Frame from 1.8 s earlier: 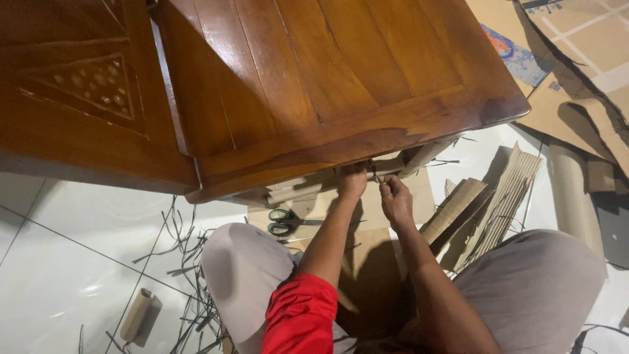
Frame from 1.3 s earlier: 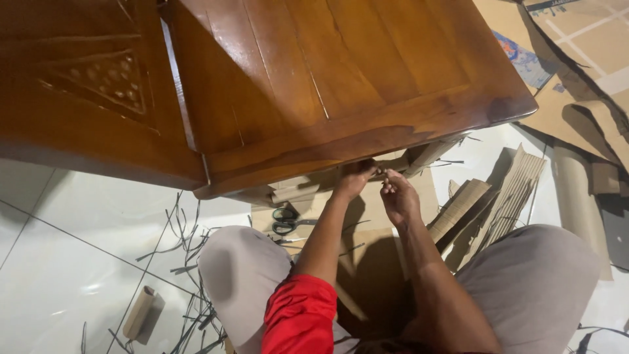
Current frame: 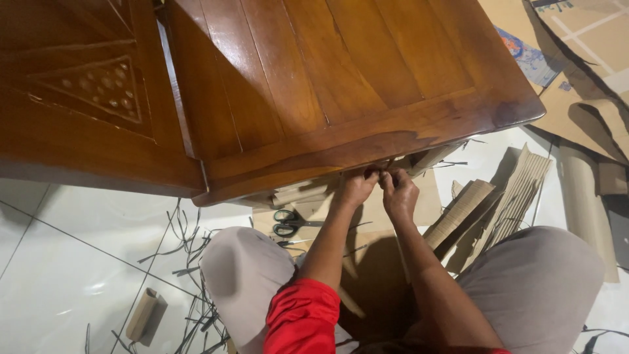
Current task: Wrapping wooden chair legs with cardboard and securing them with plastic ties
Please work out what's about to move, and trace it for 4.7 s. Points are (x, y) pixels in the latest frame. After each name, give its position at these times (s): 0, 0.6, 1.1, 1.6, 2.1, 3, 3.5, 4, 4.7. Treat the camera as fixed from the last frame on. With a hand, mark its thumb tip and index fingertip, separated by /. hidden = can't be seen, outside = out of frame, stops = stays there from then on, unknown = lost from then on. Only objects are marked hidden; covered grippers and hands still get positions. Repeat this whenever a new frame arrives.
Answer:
left hand: (380, 178)/(369, 178) (381, 173)/(374, 170) (378, 179)/(370, 180) (373, 175)/(363, 186) (377, 168)/(367, 184) (372, 169)/(368, 164) (341, 172)/(344, 169) (318, 245)/(319, 236) (310, 240)/(313, 235)
right hand: (385, 174)/(384, 178) (383, 174)/(386, 175) (381, 176)/(383, 174) (379, 174)/(378, 174) (377, 172)/(379, 174) (381, 190)/(379, 196) (361, 216)/(363, 218) (335, 224)/(335, 225) (332, 225)/(332, 226)

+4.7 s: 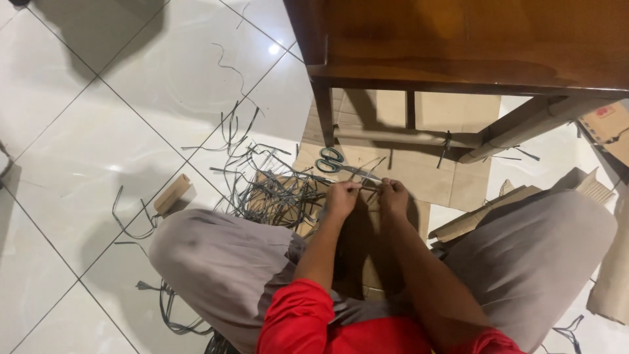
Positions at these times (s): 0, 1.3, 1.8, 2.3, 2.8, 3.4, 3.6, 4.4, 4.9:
black plastic tie: (368, 188) (394, 183) (429, 202) (425, 181) (416, 185) (408, 182) stops
left hand: (355, 191)/(359, 187) (366, 193)/(368, 189) (369, 174)/(371, 169) (414, 154)/(419, 144) (424, 137)/(421, 135) (438, 131)/(422, 143) (434, 136)/(425, 143) (416, 149)/(413, 148) (414, 150)/(412, 149)
right hand: (384, 182)/(382, 184) (439, 154)/(431, 154) (448, 166)/(440, 163) (425, 183)/(423, 183) (428, 159)/(424, 154) (425, 154)/(427, 153) (423, 154)/(427, 154) (412, 166)/(405, 170) (416, 163)/(416, 160)

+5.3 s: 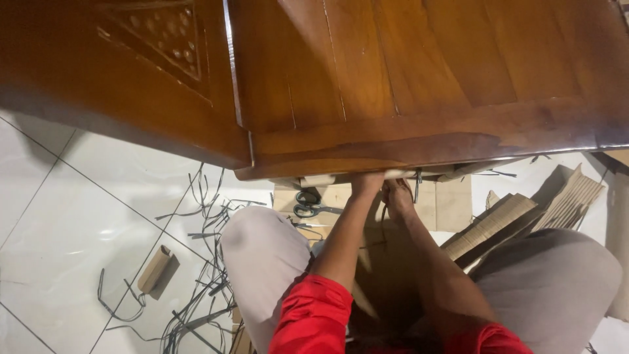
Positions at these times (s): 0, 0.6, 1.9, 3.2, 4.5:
black plastic tie: (384, 208) (379, 174) (381, 186) (385, 179) (392, 170)
left hand: (376, 166)/(376, 168) (379, 165)/(380, 164) (379, 195)/(378, 201) (379, 192)/(382, 194) (383, 161)/(382, 178)
right hand: (387, 177)/(384, 175) (386, 185)/(380, 179) (388, 203)/(382, 207) (391, 179)/(388, 178) (393, 174)/(390, 183)

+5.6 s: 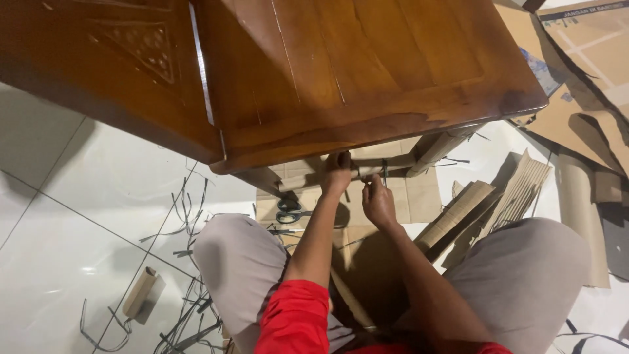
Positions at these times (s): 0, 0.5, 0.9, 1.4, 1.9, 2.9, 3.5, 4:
left hand: (347, 156)/(344, 162) (333, 151)/(339, 151) (352, 164)/(353, 169) (355, 168)/(352, 167) (361, 171)/(356, 168) (359, 176)/(353, 176) (355, 171)/(353, 174) (358, 168)/(357, 171)
right hand: (365, 187)/(364, 182) (365, 187)/(363, 183) (368, 174)/(368, 171) (359, 174)/(363, 175) (360, 171)/(363, 176) (363, 171)/(366, 172) (364, 176)/(364, 177) (363, 177)/(363, 176)

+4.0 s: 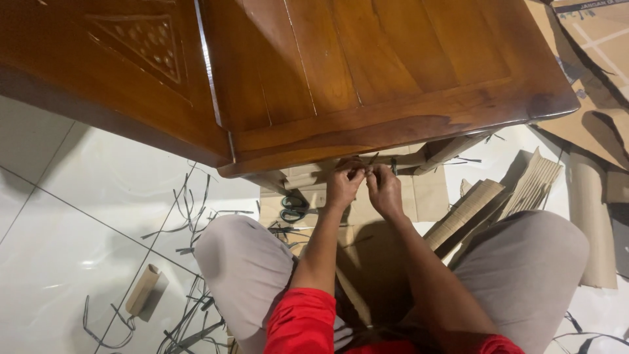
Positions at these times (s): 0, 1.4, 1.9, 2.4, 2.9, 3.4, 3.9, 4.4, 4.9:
black plastic tie: (370, 164) (366, 171) (367, 173) (368, 172) (363, 179) stops
black plastic tie: hidden hidden hidden hidden hidden hidden (305, 233) (306, 227) (326, 224)
left hand: (365, 165)/(364, 168) (362, 167)/(361, 166) (364, 165)/(362, 164) (365, 164)/(363, 165) (363, 166)/(361, 164) (325, 213)/(324, 212) (298, 229)/(298, 227) (273, 234)/(278, 231) (306, 252)/(309, 253)
right hand: (369, 174)/(369, 173) (372, 180)/(375, 186) (372, 184)/(371, 188) (371, 192)/(368, 187) (363, 203)/(361, 200) (338, 232)/(337, 229) (312, 235)/(311, 233) (323, 225)/(323, 221) (335, 229)/(335, 224)

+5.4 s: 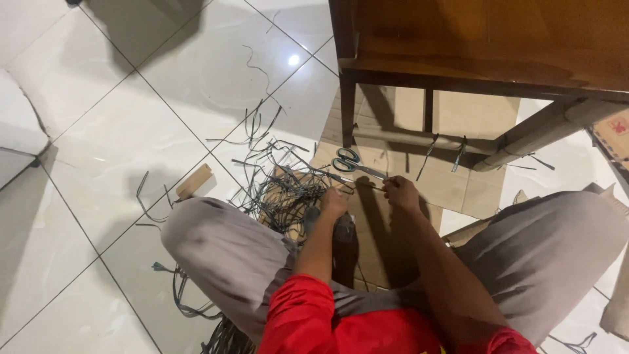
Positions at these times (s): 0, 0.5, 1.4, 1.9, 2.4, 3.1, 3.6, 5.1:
black plastic tie: (374, 188) (381, 182) (423, 173) (399, 162) (400, 155) (398, 156) (391, 179) hidden
left hand: (342, 196)/(340, 197) (381, 182)/(379, 181) (386, 158)/(394, 142) (379, 122)/(387, 108) (390, 137)/(395, 136) (365, 129)/(386, 125) (387, 138)/(386, 130) (392, 143)/(395, 140)
right hand: (386, 184)/(386, 182) (384, 171)/(382, 174) (423, 176)/(425, 182) (401, 171)/(403, 178) (403, 158)/(401, 161) (405, 146)/(407, 150) (401, 148)/(403, 154) (422, 120)/(419, 118)

